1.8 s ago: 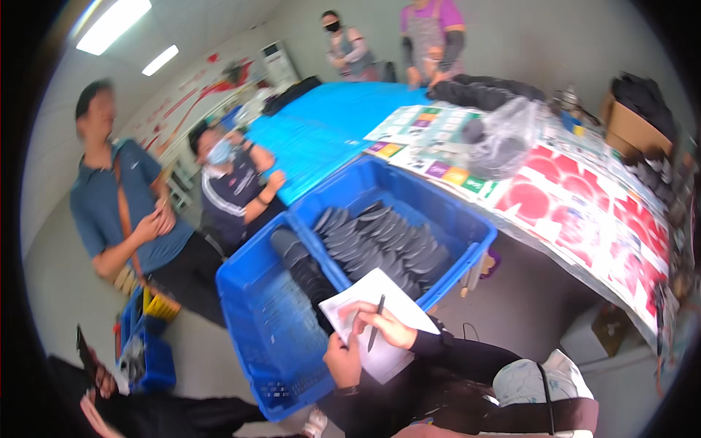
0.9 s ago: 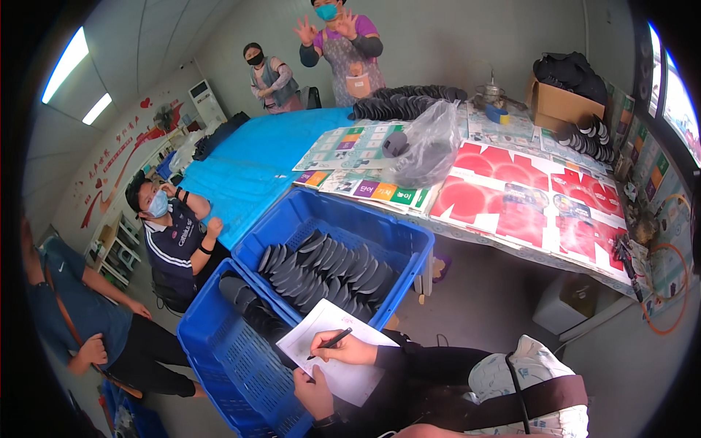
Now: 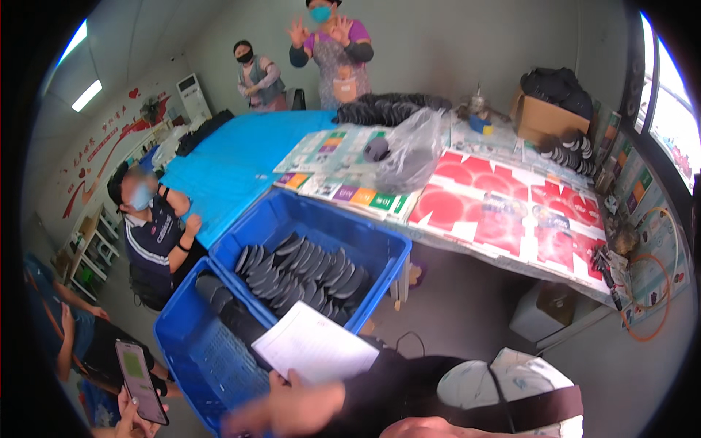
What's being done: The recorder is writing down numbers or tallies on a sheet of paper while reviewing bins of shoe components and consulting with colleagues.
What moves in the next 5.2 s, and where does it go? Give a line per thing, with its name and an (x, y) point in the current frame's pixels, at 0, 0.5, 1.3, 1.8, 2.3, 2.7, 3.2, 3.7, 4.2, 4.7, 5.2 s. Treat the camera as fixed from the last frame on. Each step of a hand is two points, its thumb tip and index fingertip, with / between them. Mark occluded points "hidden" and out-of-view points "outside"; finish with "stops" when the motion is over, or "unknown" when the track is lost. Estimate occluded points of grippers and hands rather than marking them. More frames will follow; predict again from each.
black pen: hidden hidden (281, 429) (298, 337) (304, 347) (306, 348) (304, 350) (301, 351) (372, 221) hidden hidden
right hand: (275, 412)/(243, 414) outside outside (284, 347)/(282, 344) (293, 357)/(293, 350) (294, 357)/(297, 350) (293, 359)/(296, 352) (291, 359)/(294, 353) (352, 219)/(358, 191) (545, 355)/(535, 373) (546, 352)/(536, 369)

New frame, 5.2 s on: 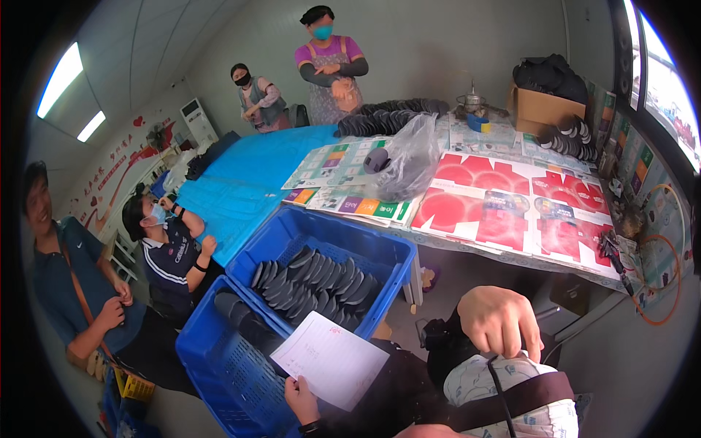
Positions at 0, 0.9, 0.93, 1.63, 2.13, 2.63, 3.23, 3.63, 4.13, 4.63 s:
black pen: hidden (334, 320) (333, 323) (316, 338) (315, 363) (314, 361) (317, 360) (318, 348) stops
right hand: (543, 344)/(534, 362) (315, 315)/(323, 346) (315, 317)/(322, 347) (300, 343)/(302, 346) (304, 371)/(306, 365) (305, 370)/(307, 364) (306, 367)/(308, 360) (308, 355)/(305, 352) (309, 358)/(307, 353) (310, 358)/(311, 352)

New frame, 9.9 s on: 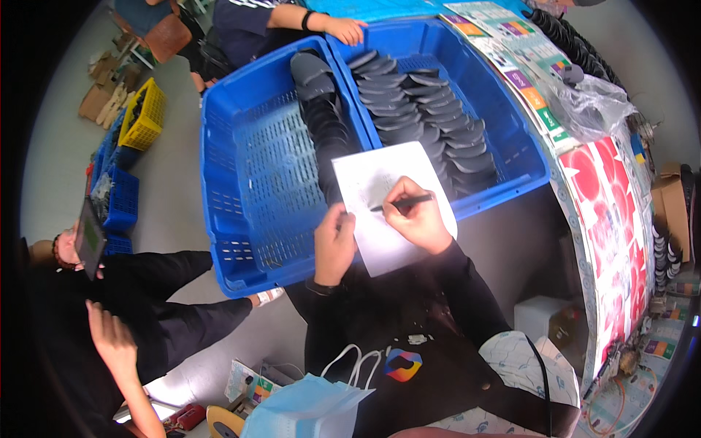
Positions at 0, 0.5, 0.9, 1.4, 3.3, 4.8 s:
white paper notepad: (393, 208) (392, 206) (392, 207) (392, 204) (381, 214) (372, 214)
left hand: (351, 211)/(353, 205) (346, 220)/(352, 200) (345, 222)/(353, 202) (348, 220)/(355, 202) (346, 229)/(337, 212) (343, 229)/(336, 219)
right hand: (386, 201)/(391, 198) (378, 205)/(384, 201) (375, 212)/(383, 207) (391, 196)/(399, 195) (439, 155)/(450, 167) (370, 213)/(373, 205)

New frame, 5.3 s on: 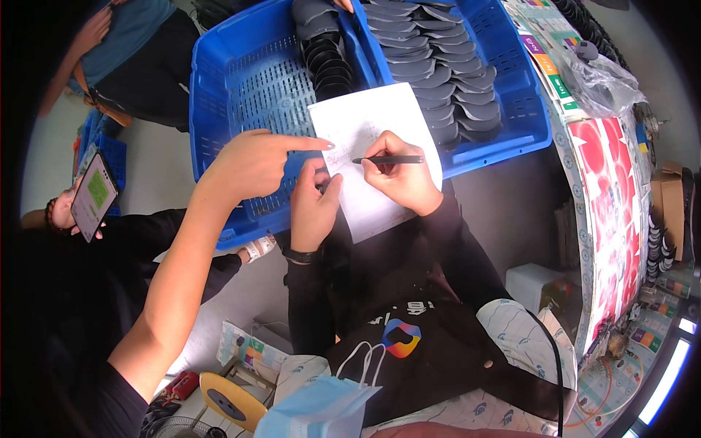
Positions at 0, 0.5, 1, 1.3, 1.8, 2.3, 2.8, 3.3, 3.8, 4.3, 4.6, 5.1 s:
black pen: (388, 160) (391, 160) (386, 159) (390, 166) (391, 169) (389, 162) (390, 163) (386, 166) (385, 165) (386, 159) (385, 150) (374, 154)
right hand: (365, 162)/(373, 156) (371, 161)/(378, 155) (363, 162)/(372, 156) (366, 167)/(374, 161) (367, 169)/(374, 164) (365, 163)/(373, 158) (365, 164)/(374, 159) (364, 167)/(372, 163) (362, 167)/(371, 163) (363, 162)/(360, 156) (359, 152)/(369, 147) (351, 157)/(360, 150)

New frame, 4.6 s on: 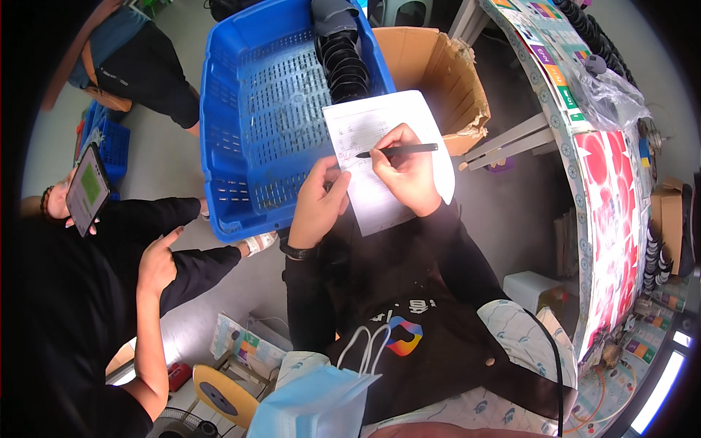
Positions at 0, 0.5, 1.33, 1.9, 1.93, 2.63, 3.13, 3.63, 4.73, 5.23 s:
black pen: (398, 150) (386, 153) (382, 150) (386, 156) (386, 156) (382, 152) (380, 149) (386, 157) (381, 155) (379, 150)
right hand: (371, 150)/(382, 146) (363, 155)/(372, 149) (361, 150)/(369, 143) (364, 159)/(373, 153) (364, 158)/(373, 153) (360, 154)/(368, 147) (361, 151)/(370, 146) (363, 159)/(373, 154) (359, 157)/(367, 150) (360, 151)/(368, 145)

